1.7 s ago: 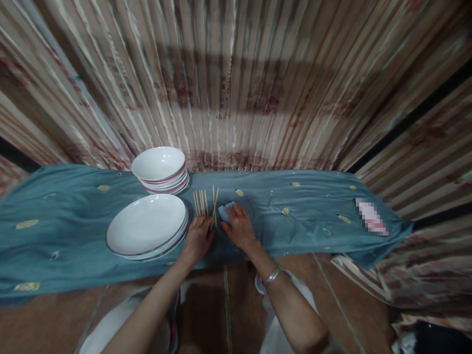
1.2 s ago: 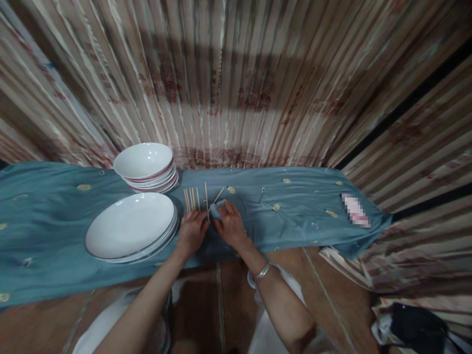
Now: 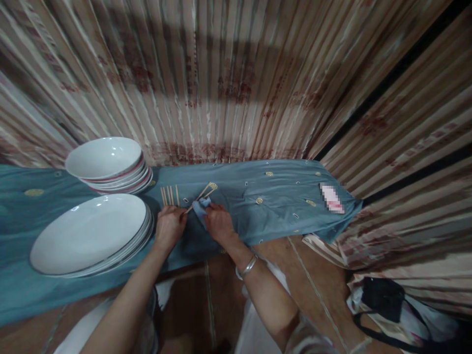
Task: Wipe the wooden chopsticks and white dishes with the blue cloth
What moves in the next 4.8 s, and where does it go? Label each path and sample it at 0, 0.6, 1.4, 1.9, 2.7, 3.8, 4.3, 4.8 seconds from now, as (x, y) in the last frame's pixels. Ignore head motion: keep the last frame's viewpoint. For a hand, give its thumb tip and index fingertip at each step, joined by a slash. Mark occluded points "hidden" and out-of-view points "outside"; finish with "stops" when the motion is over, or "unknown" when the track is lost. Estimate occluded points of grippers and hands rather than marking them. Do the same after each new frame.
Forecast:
blue cloth: (201, 208) (210, 201) (195, 214) (197, 213) (194, 219) (198, 218) (210, 210) (220, 203)
pair of wooden chopsticks: (197, 201) (191, 192) (199, 197) (201, 196) (198, 199) (204, 198) (210, 209) (210, 208)
left hand: (186, 214)/(188, 213) (188, 210)/(187, 210) (195, 218)/(193, 220) (197, 222)/(198, 225) (194, 224)/(192, 230) (196, 222)/(195, 231) (200, 225)/(202, 230) (200, 223)/(203, 229)
right hand: (206, 215)/(204, 215) (213, 201)/(214, 212) (196, 209)/(196, 208) (196, 209)/(197, 209) (191, 213)/(191, 217) (194, 213)/(194, 218) unknown

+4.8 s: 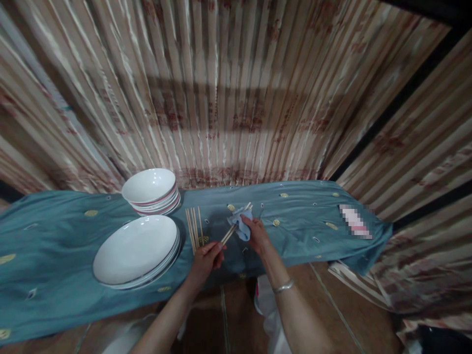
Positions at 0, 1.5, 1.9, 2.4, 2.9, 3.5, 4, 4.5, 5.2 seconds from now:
blue cloth: (242, 223) hidden (232, 230) (226, 234) (249, 217) (220, 237) (224, 236) (247, 219) (234, 228)
pair of wooden chopsticks: (233, 228) (230, 237) (227, 232) (224, 229) (229, 237) (220, 226) (225, 225) (229, 237) (226, 233)
left hand: (225, 242)/(226, 248) (220, 250)/(221, 260) (217, 245)/(218, 255) (216, 242)/(217, 252) (219, 248)/(220, 259) (215, 242)/(216, 254) (218, 245)/(220, 250) (220, 250)/(220, 258) (217, 249)/(218, 258)

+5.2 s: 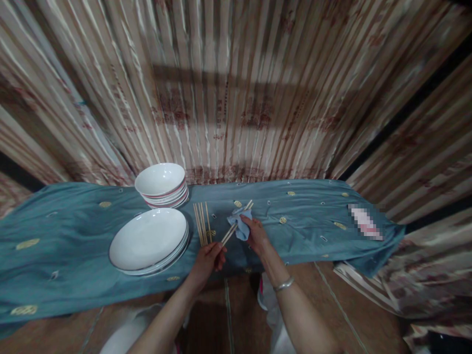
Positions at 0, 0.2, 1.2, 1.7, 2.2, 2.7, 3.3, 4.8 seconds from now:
blue cloth: (241, 223) (234, 226) (228, 233) (227, 233) (253, 215) (260, 212) (229, 233) (231, 231)
pair of wooden chopsticks: (234, 227) (232, 225) (232, 217) (232, 217) (232, 233) (237, 233) (232, 220) (234, 213)
right hand: (240, 216)/(239, 219) (233, 219)/(233, 222) (226, 226)/(225, 230) (227, 226)/(225, 229) (251, 209)/(251, 211) (258, 208)/(258, 208) (228, 226)/(227, 230) (231, 224)/(230, 228)

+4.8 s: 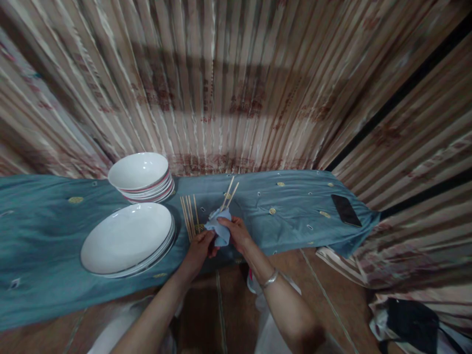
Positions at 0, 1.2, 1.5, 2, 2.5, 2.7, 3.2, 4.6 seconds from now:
blue cloth: (219, 226) (227, 257) (228, 257) (228, 257) (226, 258) (225, 260) (225, 257) (253, 235)
pair of wooden chopsticks: (222, 206) (216, 226) (215, 228) (216, 228) (213, 228) (209, 226) (214, 229) (217, 231)
left hand: (218, 230)/(216, 244) (215, 222)/(217, 222) (215, 223)/(218, 222) (217, 225)/(220, 225) (216, 224)/(216, 225) (213, 222)/(213, 223) (218, 226)/(216, 230) (219, 222)/(216, 226)
right hand: (219, 219)/(218, 222) (220, 252)/(218, 251) (219, 253)/(219, 252) (220, 252)/(218, 252) (218, 253)/(217, 254) (217, 256)/(217, 256) (217, 250)/(217, 251) (250, 234)/(250, 235)

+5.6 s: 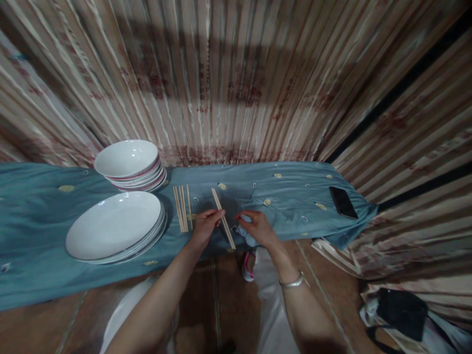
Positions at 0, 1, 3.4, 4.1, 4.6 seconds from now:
blue cloth: (246, 231) (240, 236) hidden (274, 198) hidden
pair of wooden chopsticks: (223, 218) (225, 219) hidden (273, 187) hidden
left hand: (226, 210)/(224, 216) (228, 212)/(226, 214) (211, 229)/(213, 223) (210, 229)/(212, 223) (204, 229)/(207, 221)
right hand: (238, 220)/(233, 220) (227, 220)/(225, 224) unknown

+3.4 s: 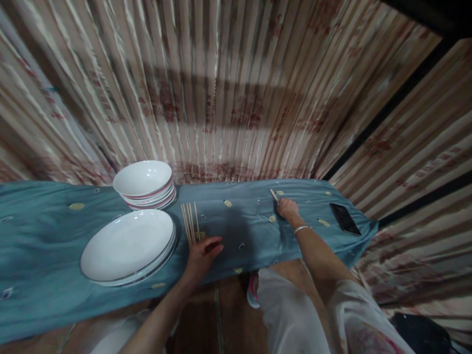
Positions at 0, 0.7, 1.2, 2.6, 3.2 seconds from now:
blue cloth: hidden (279, 214) hidden (196, 230) hidden
left hand: (222, 247)/(222, 240) (221, 247)/(222, 241) (214, 247)/(217, 239) (194, 251)/(193, 231) (198, 249)/(197, 230)

